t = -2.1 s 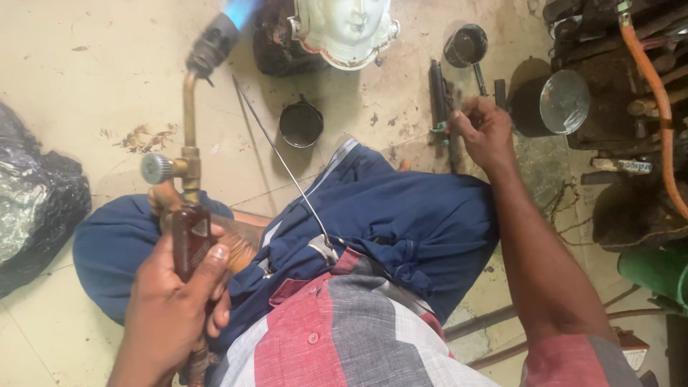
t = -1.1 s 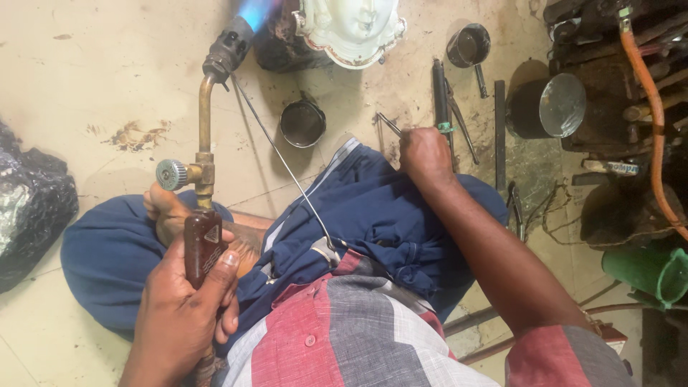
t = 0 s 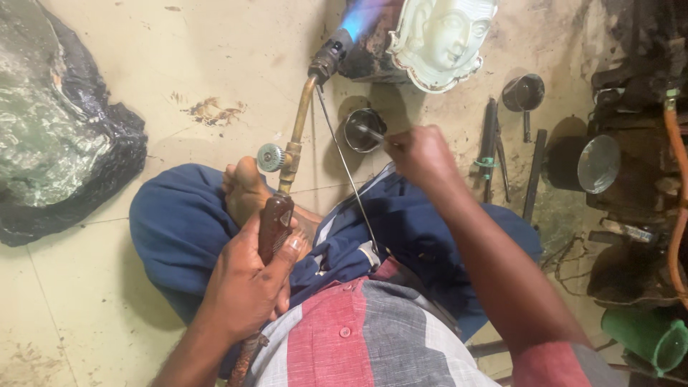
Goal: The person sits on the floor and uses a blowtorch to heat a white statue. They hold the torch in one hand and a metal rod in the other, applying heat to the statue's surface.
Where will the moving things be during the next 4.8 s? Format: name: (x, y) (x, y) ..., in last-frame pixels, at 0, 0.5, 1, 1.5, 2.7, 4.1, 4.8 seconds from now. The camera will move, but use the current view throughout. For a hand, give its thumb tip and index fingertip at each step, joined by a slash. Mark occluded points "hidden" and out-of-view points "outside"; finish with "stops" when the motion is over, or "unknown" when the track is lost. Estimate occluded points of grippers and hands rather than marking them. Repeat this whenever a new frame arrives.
brass blowtorch with brown handle: (289, 168) (287, 165) (282, 164) (288, 165) (295, 170) (282, 160) (317, 175)
metal tweezers: (378, 137) (429, 90) (426, 90) (433, 105) (376, 134) (420, 84) (447, 189)
left hand: (297, 238)/(297, 225) (300, 235)/(296, 221) (297, 233)/(294, 223) (301, 238)/(298, 226) (301, 239)/(297, 230) (296, 232)/(290, 217) (315, 244)/(308, 241)
right hand: (388, 144)/(386, 137) (440, 106)/(435, 93) (434, 105)/(430, 92) (436, 123)/(439, 104) (390, 144)/(385, 146) (432, 109)/(433, 112) (371, 212)/(382, 183)

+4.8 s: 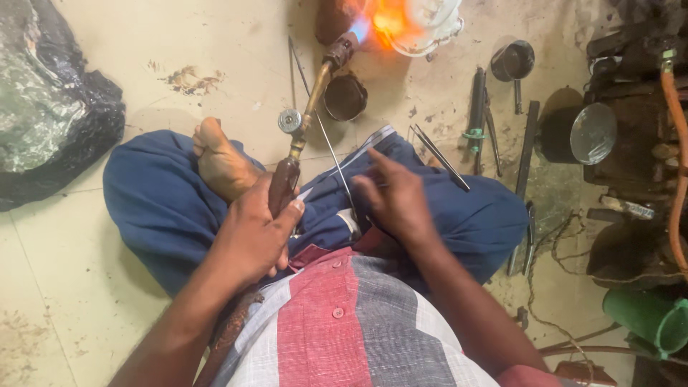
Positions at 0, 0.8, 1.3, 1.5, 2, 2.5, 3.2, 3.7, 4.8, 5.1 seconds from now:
long thin metal rod: (326, 138) (442, 180) (459, 103) (458, 91) (448, 72) (444, 71) (446, 74) (442, 72) stops
right hand: (361, 177)/(373, 148) (463, 220)/(462, 202) (524, 175)/(522, 170) (519, 163)/(518, 155) (518, 146)/(511, 139) (517, 145)/(509, 136) (512, 138)/(505, 135) stops

